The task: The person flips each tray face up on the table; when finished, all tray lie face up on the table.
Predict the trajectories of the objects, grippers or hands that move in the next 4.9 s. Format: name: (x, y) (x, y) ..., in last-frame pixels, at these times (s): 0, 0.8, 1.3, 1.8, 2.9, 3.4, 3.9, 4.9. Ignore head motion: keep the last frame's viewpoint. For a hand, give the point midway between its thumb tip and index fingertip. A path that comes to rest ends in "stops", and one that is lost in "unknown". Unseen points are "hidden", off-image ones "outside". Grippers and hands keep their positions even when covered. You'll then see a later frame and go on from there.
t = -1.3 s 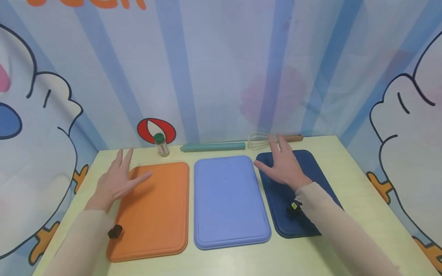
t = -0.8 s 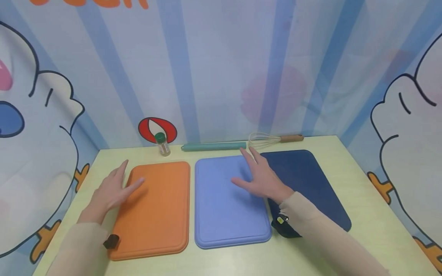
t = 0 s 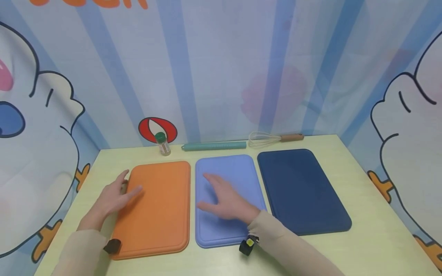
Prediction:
right hand: (202, 183) (180, 200) (176, 205) (176, 209) (176, 211) (176, 209) stops

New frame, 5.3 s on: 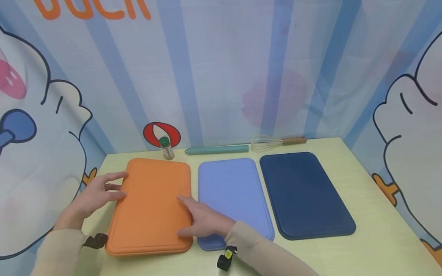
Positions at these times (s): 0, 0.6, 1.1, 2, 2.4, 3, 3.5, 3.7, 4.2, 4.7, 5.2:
orange tray: (152, 205) (152, 204) (153, 201) (156, 196) (159, 194) (162, 192) (164, 191) (164, 191) (167, 191) stops
left hand: (136, 179) (133, 176) (135, 170) (144, 162) (148, 160) (154, 156) (157, 154) (158, 154) (163, 150) (156, 149) (160, 155)
right hand: (180, 207) (180, 206) (179, 207) (174, 199) (155, 193) (135, 192) (138, 194) (138, 193) (144, 192) stops

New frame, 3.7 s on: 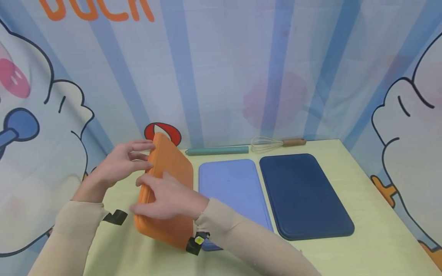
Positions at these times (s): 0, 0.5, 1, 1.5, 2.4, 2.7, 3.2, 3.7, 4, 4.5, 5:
orange tray: (165, 190) (168, 190) (169, 189) (170, 191) (171, 190) (171, 190) (170, 189) (167, 189) (169, 190) (172, 188) (174, 189)
left hand: (160, 153) (165, 150) (157, 149) (161, 154) (172, 151) (175, 151) (179, 151) (177, 156) (166, 163) (153, 180) (151, 188)
right hand: (140, 192) (145, 191) (146, 190) (148, 189) (157, 187) (163, 188) (171, 179) (177, 178) (185, 178) (193, 178) (198, 179)

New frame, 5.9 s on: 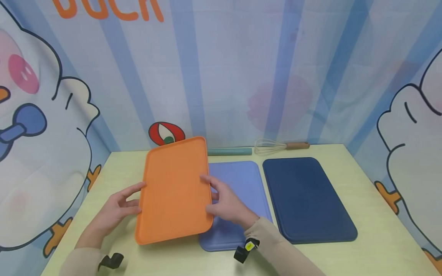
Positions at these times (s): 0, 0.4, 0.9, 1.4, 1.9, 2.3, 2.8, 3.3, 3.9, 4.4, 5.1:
orange tray: (175, 190) (172, 192) (167, 195) (162, 197) (160, 200) (159, 202) stops
left hand: (150, 190) (148, 190) (144, 190) (140, 191) (138, 193) (139, 196) (139, 198) (139, 200) (140, 200) (140, 198) (153, 190)
right hand: (204, 186) (203, 191) (201, 196) (196, 201) (193, 203) (191, 207) (191, 215) (190, 213) (191, 211) (190, 208) (204, 196)

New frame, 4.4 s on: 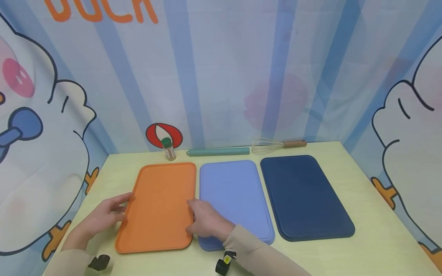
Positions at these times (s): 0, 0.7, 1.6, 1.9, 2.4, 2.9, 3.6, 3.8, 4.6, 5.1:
left hand: (139, 200) (152, 191) (196, 187) (205, 185) (210, 182) (214, 182) (216, 181) (217, 180) (216, 177) (209, 174)
right hand: (189, 209) (203, 196) (235, 185) (243, 185) (250, 188) (250, 191) (250, 196) stops

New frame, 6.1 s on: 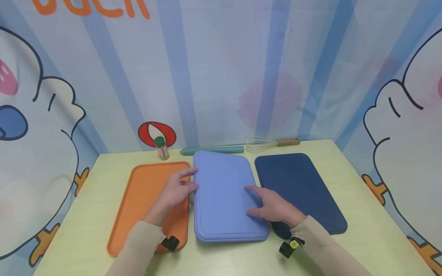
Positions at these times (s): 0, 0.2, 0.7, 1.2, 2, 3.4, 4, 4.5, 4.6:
light blue tray: (229, 196) (229, 195) (228, 194) (226, 192) (226, 188) (228, 186) stops
left hand: (199, 173) (199, 172) (199, 168) (200, 163) (204, 158) (212, 151) (215, 149) (219, 147) (220, 146)
right hand: (244, 194) (243, 194) (238, 194) (234, 192) (218, 186) (207, 187) (212, 186) (216, 184) (218, 184)

